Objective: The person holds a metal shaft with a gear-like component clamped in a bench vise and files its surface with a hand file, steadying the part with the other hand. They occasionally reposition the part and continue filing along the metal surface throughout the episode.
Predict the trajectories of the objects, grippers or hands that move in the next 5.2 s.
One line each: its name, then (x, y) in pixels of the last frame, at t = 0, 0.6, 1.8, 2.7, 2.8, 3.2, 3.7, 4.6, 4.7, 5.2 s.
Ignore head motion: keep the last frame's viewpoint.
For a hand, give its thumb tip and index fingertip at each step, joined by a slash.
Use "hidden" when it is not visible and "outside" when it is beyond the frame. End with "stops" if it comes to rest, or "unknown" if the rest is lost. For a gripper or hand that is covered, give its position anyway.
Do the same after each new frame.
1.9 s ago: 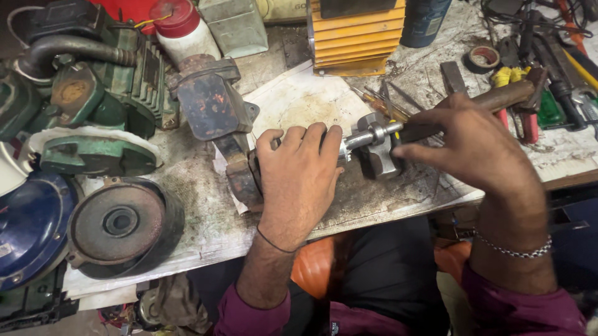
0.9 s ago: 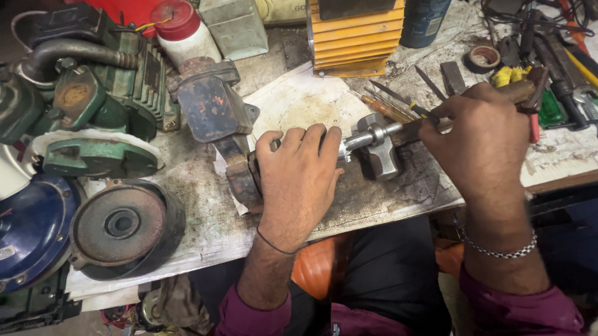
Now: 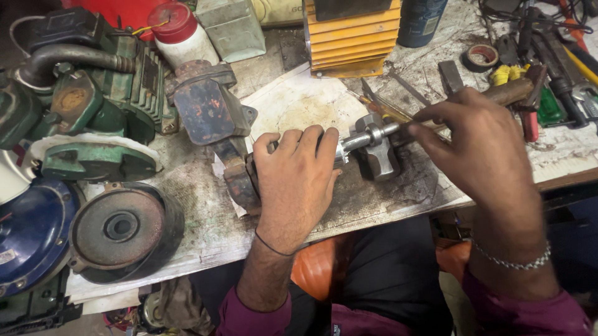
slim pointed hand file: (414, 91) (371, 159) (335, 161) (342, 143) (351, 164) (344, 145) (345, 151) (343, 153) (354, 165) (352, 157)
left hand: (338, 173)/(333, 130) (339, 171)/(333, 130) (327, 162)/(333, 127) (345, 169)/(332, 130) (347, 169)/(334, 130) (342, 169)/(332, 133) (330, 160)/(334, 133) (341, 169)/(332, 132) (339, 169)/(332, 136) (334, 170)/(333, 136)
right hand: (412, 132)/(419, 117) (393, 167)/(384, 144) (370, 187)/(368, 162) (379, 184)/(378, 170) (380, 198)/(374, 175) (384, 190)/(382, 173) (390, 186)/(385, 172) (384, 192)/(379, 172) (391, 205)/(383, 183) (380, 190)/(375, 171)

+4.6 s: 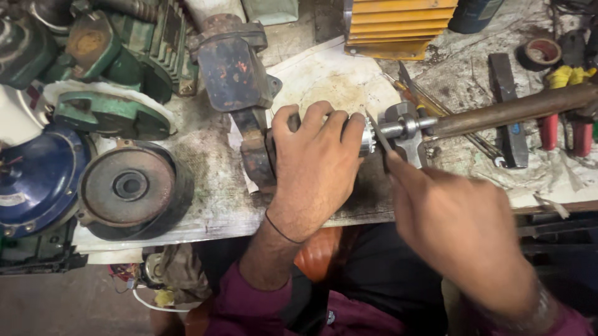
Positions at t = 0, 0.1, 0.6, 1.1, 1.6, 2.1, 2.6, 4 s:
slim pointed hand file: (382, 142) (390, 157) (385, 149) (382, 125) (381, 124) (385, 137) (386, 128) (387, 132)
left hand: (360, 157)/(357, 117) (358, 157)/(356, 121) (352, 157)/(357, 121) (343, 141)/(357, 119) (347, 138)/(357, 119) (345, 143)/(357, 118) (355, 152)/(357, 117) (360, 160)/(355, 117)
right hand: (402, 188)/(400, 166) (406, 202)/(401, 178) (398, 185)/(395, 164) (393, 170)/(394, 151) (396, 182)/(395, 161) (393, 171)/(393, 153) (390, 172)/(393, 154) (394, 177)/(397, 154)

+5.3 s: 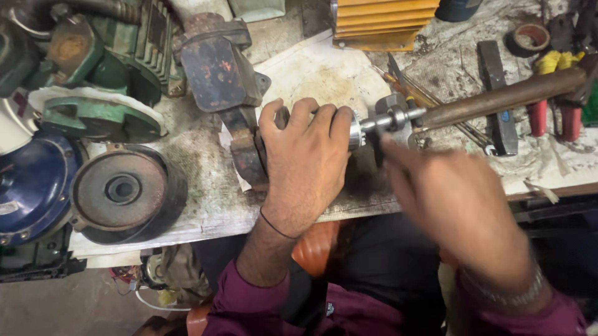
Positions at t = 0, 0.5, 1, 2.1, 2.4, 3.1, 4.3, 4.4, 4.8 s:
slim pointed hand file: (380, 133) (371, 143) (377, 120) (372, 118) (370, 115) (376, 134) (371, 124) (371, 117) (371, 136)
left hand: (341, 144)/(343, 112) (341, 140)/(345, 109) (337, 136)/(347, 109) (350, 151)/(347, 107) (350, 151)/(348, 108) (350, 150)/(345, 110) (353, 153)/(346, 106) (353, 153)/(345, 106) (339, 143)/(350, 106)

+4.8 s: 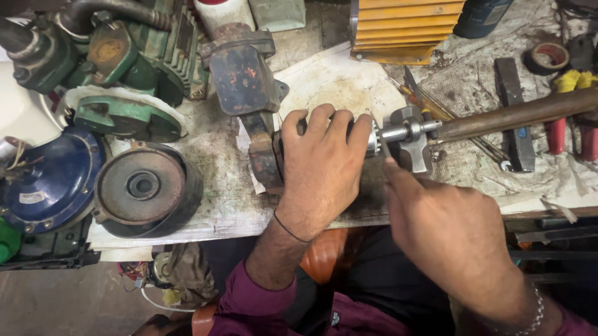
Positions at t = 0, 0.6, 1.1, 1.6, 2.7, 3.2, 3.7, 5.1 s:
slim pointed hand file: (384, 147) (387, 149) (400, 120) (387, 148) (381, 131) (382, 142) (389, 118) (382, 145)
left hand: (352, 152)/(364, 116) (349, 151)/(361, 118) (349, 146)/(359, 113) (352, 149)/(358, 118) (358, 151)/(363, 118) (355, 156)/(359, 121) (354, 141)/(360, 117) (364, 159)/(360, 120)
right hand: (396, 179)/(394, 155) (398, 182)/(397, 157) (404, 165)/(406, 147) (396, 182)/(395, 161) (390, 181)/(390, 155) (388, 182)/(392, 159) (394, 167)/(396, 149) (396, 185)/(395, 158)

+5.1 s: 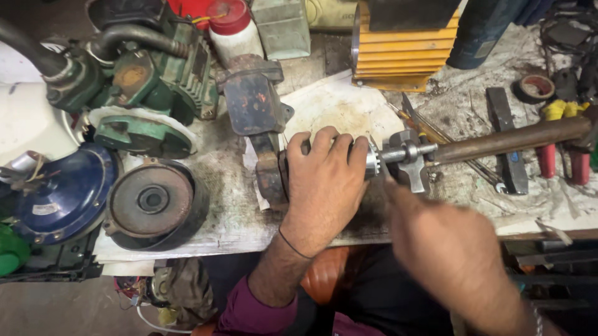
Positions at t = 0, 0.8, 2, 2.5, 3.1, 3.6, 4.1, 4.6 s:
slim pointed hand file: (382, 165) (398, 158) (399, 147) (394, 162) (408, 154) (408, 151) (390, 159) (388, 162)
right hand: (396, 205)/(395, 179) (402, 192)/(403, 178) (401, 189)/(406, 171) (404, 205)/(405, 180) (431, 207)/(439, 165) (440, 190)/(438, 166) (407, 204)/(406, 179) (405, 211)/(406, 188)

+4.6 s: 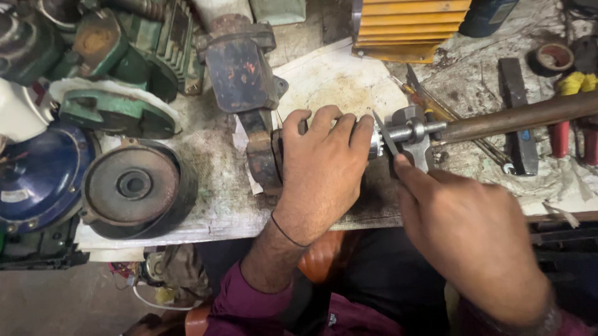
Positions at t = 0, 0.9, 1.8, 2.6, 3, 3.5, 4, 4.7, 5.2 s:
slim pointed hand file: (389, 141) (393, 149) (384, 126) (383, 130) (383, 127) (385, 138) (386, 140) (381, 127) (381, 129)
left hand: (354, 153)/(365, 116) (359, 143)/(368, 117) (359, 144)/(363, 126) (353, 149)/(362, 127) (355, 150)/(360, 133) (357, 152)/(359, 128) (355, 147)/(366, 118) (353, 147)/(362, 123) (349, 153)/(359, 124)
right hand: (405, 193)/(407, 169) (407, 191)/(410, 171) (407, 181)/(399, 145) (397, 181)/(397, 158) (395, 185)/(395, 157) (399, 198)/(399, 170) (400, 192)/(398, 168) (394, 181)/(394, 157) (391, 179)/(392, 159)

